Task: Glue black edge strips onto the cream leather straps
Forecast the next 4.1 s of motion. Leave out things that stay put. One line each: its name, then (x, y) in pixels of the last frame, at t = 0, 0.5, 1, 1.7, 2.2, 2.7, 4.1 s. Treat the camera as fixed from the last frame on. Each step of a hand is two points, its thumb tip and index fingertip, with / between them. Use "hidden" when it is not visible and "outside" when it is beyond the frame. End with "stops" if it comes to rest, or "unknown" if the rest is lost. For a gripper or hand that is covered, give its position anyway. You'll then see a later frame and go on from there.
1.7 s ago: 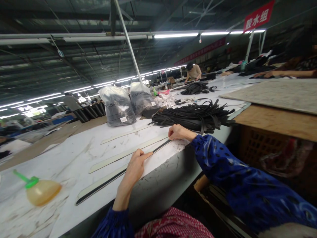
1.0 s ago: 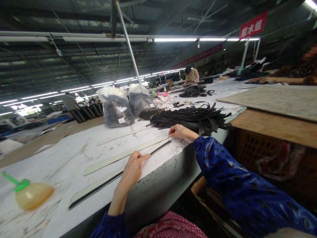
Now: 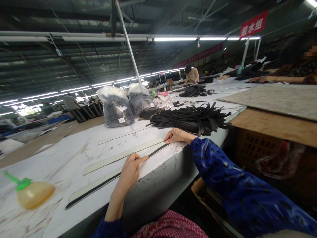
cream leather strap: (119, 171) (118, 171) (120, 170) (107, 177) (120, 169) (120, 169) (118, 174)
left hand: (135, 164)/(147, 157) (136, 165)/(148, 157) (137, 163)/(149, 157) (125, 174)/(133, 162) (75, 200)/(80, 196) (71, 199)/(74, 198) (74, 191)/(78, 184)
right hand: (167, 143)/(165, 141) (166, 141)/(166, 141) (167, 132)/(168, 136) (155, 155)/(155, 154) (156, 154)/(154, 154) (156, 155)/(155, 153) (150, 163)/(144, 159)

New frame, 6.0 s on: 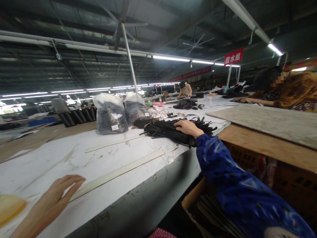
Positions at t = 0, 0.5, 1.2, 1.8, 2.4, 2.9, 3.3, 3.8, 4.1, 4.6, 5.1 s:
cream leather strap: (121, 171) (121, 171) (128, 169) (125, 171) (124, 171) (122, 173) (120, 173) (119, 174) (122, 172) stops
black edge strip: hidden hidden (75, 191) (58, 209) (54, 213) (52, 213) (51, 214) (59, 209) (77, 198) (84, 196) (83, 196)
left hand: (79, 182)/(85, 181) (36, 216)/(46, 207) (48, 209)/(58, 201) (46, 216)/(56, 202) (43, 219)/(55, 204) (35, 218)/(47, 207) (38, 221)/(47, 208) (35, 224)/(53, 207) (35, 228)/(62, 203) (39, 225)/(65, 207) (28, 217)/(45, 204)
right hand: (177, 128)/(173, 126) (152, 123)/(153, 123) (79, 189)/(75, 191) (60, 207)/(52, 210) (57, 210)/(51, 216) (60, 207)/(56, 216) (60, 207)/(55, 215) (66, 200)/(58, 206) (89, 187)/(82, 193) (95, 187)/(87, 193) (96, 187)/(88, 193)

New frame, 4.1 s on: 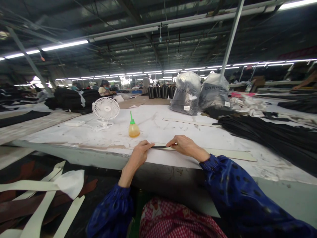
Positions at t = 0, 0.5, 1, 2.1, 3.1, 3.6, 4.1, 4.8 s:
cream leather strap: (204, 151) (204, 151) (204, 151) (191, 149) (196, 150) (194, 149) (191, 149) (190, 149)
black edge strip: (163, 147) (166, 149) (167, 148) (187, 151) (199, 152) (198, 152) (190, 152) (189, 151)
left hand: (145, 148)/(155, 144) (146, 148)/(156, 147) (146, 141)/(151, 139) (161, 150)/(174, 151) (181, 150)/(194, 152) (182, 150)/(193, 152) (208, 152)/(218, 151) (206, 154)/(221, 156)
right hand: (172, 145)/(167, 146) (175, 147)/(168, 148) (175, 148)/(168, 149) (198, 150)/(189, 150) (223, 151)/(213, 150) (222, 153)/(212, 153) unknown

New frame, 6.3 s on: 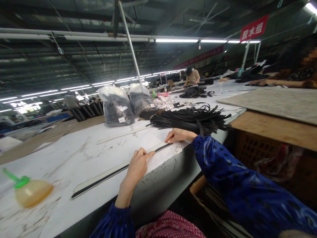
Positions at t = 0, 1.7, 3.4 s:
cream leather strap: (125, 165) (139, 157) (133, 160)
black edge strip: (126, 167) (138, 160) (131, 164)
left hand: (143, 159)/(154, 152) (100, 176)/(106, 173) (74, 193)/(76, 193)

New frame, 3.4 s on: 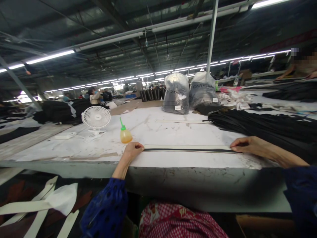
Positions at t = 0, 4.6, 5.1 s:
bunch of cream leather straps: hidden outside (132, 57)

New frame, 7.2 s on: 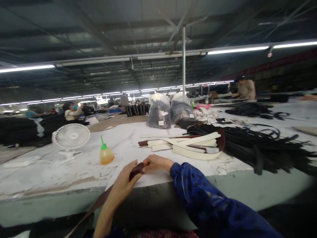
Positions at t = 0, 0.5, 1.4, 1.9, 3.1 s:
cream strap with brown backing: (109, 192) (175, 158) (178, 168) stops
cream strap with brown backing: (211, 157) (211, 157) (171, 155) (178, 158) (169, 160)
left hand: (140, 173)/(139, 162) (123, 169)/(128, 164) (152, 161)/(149, 151) (149, 159)/(148, 158) (134, 172)/(133, 162)

